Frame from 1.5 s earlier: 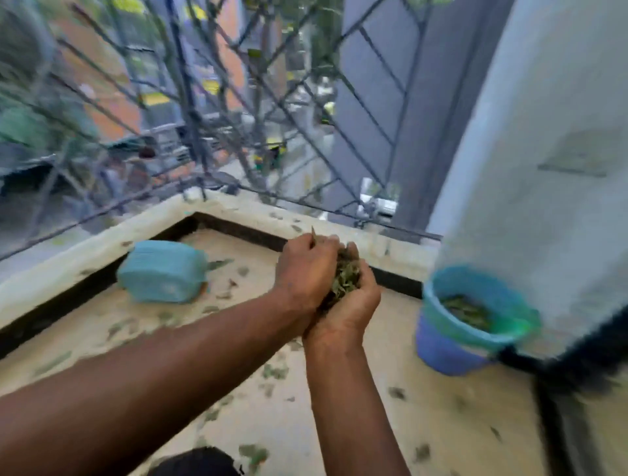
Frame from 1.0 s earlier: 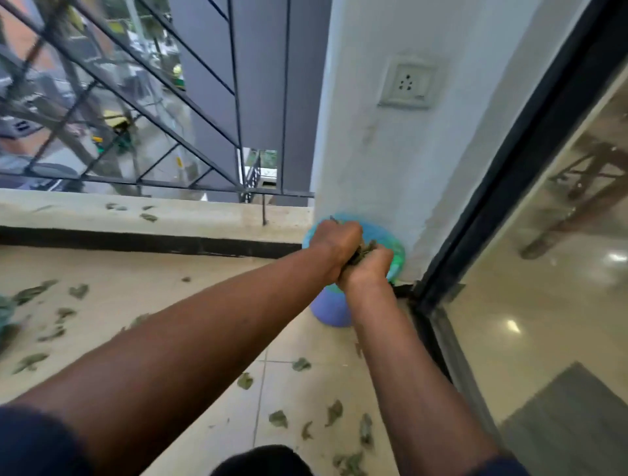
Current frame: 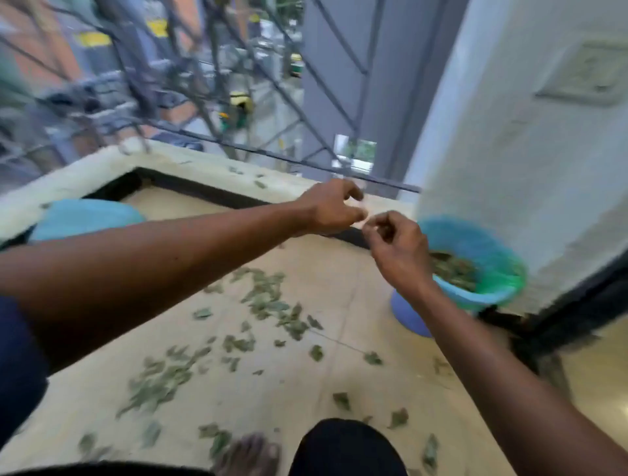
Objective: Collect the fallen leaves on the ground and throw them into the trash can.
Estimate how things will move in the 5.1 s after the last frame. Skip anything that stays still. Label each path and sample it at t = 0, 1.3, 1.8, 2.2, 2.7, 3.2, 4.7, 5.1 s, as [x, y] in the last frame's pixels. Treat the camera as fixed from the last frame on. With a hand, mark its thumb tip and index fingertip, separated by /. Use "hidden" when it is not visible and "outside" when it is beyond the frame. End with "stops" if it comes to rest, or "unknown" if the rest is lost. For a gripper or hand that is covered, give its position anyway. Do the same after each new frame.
left hand: [361, 213]/[360, 196] outside outside outside outside outside outside outside/[14, 368]
right hand: [366, 225]/[369, 233] outside outside outside outside outside outside [13, 420]/[26, 378]

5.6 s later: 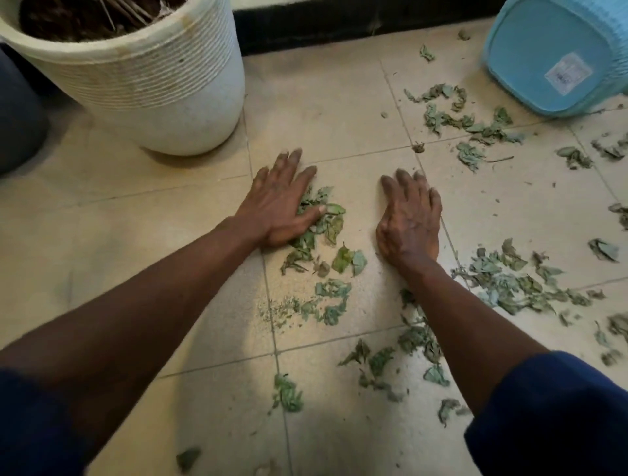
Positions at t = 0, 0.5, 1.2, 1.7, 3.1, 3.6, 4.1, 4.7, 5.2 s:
bunch of dried green leaves: [319, 236] [319, 307] [316, 325] [310, 321] hidden hidden hidden hidden hidden
left hand: [324, 209]/[309, 166] [279, 399]/[249, 327] [316, 389]/[290, 292] [319, 330]/[313, 293] unknown
right hand: [394, 210]/[390, 177] [447, 303]/[496, 304] [311, 291]/[319, 248] [316, 336]/[329, 297] unknown

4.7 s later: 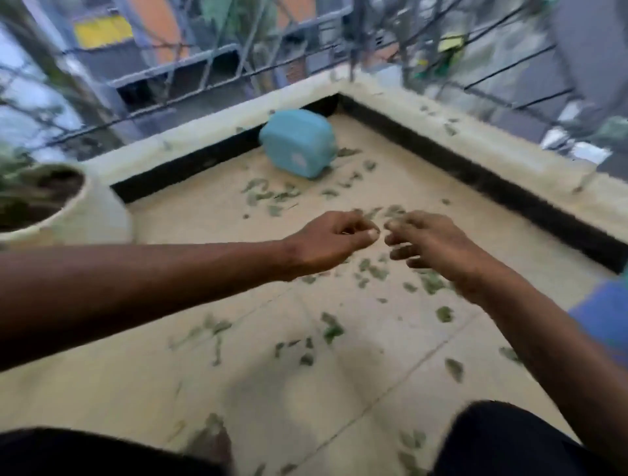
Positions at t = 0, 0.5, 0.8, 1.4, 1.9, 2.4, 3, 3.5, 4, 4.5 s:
bunch of dried green leaves: [306, 266] [306, 266] [306, 266] [306, 266] [306, 266] [309, 281] [309, 309] [311, 302] [301, 306] [300, 319]
left hand: [377, 230]/[382, 232] [163, 341]/[139, 331] [250, 304]/[236, 286] [255, 324]/[226, 304] [218, 285]/[195, 276] [293, 272]/[288, 248] [298, 292]/[304, 270] [294, 278]/[291, 260] [300, 291]/[300, 262] [298, 345]/[298, 293]
right hand: [391, 221]/[384, 228] [244, 314]/[246, 303] [260, 293]/[261, 280] [305, 313]/[329, 299] [291, 301]/[317, 278] [303, 281]/[318, 264] [329, 268]/[344, 252] [315, 258]/[323, 238] [300, 295]/[302, 269] [287, 322]/[305, 287]

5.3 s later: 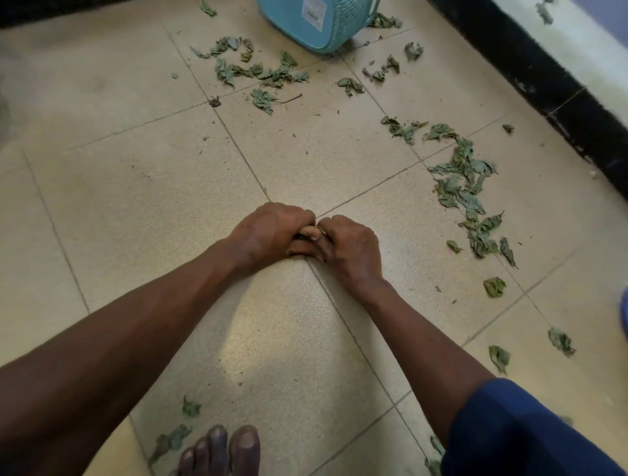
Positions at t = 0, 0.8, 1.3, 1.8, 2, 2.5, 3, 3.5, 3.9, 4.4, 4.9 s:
bunch of dried green leaves: [316, 237] hidden outside outside outside outside outside hidden hidden hidden hidden

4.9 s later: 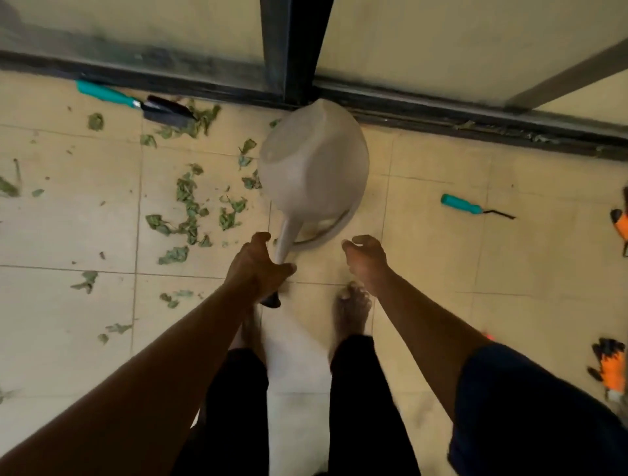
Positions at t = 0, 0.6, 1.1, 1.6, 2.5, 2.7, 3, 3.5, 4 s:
grey plastic watering can: [314, 165] [318, 165] [414, 178] [412, 182] [419, 181] stops
bunch of dried green leaves: [191, 211] [191, 211] [191, 211] [191, 211] [191, 211] [191, 211] [191, 211] [191, 211] [217, 214]
left hand: [294, 261]/[265, 230] [302, 242]/[293, 223] [390, 243]/[375, 225] [401, 239]/[394, 231] [276, 182]/[254, 155] [259, 175]/[236, 153] [249, 178]/[229, 156] [256, 263]/[234, 245] [241, 238]/[202, 223]
right hand: [342, 240]/[350, 240] [357, 215]/[353, 213] [442, 229]/[448, 226] [489, 215]/[486, 211] [334, 154]/[355, 131] [322, 153]/[341, 129] [260, 189]/[257, 159] [249, 215]/[254, 184] [250, 212]/[244, 196]

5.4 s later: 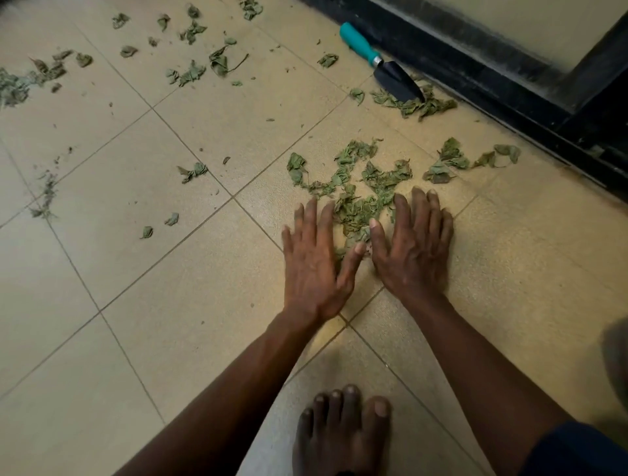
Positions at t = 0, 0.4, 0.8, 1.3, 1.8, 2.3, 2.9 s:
bunch of dried green leaves: [358, 201] [352, 204] [366, 205] [373, 198] [364, 195] [368, 211] [363, 211]
left hand: [359, 242]/[329, 202] [320, 271]/[270, 242] [355, 158]/[324, 126] [380, 204]/[361, 150] [372, 189]/[349, 149] [382, 214]/[362, 155] [381, 214]/[360, 197]
right hand: [379, 218]/[405, 196] [385, 217]/[405, 198] [388, 217]/[405, 197] [458, 166]/[498, 142] [376, 169]/[386, 141] [371, 215]/[377, 170] [371, 197]/[384, 195]

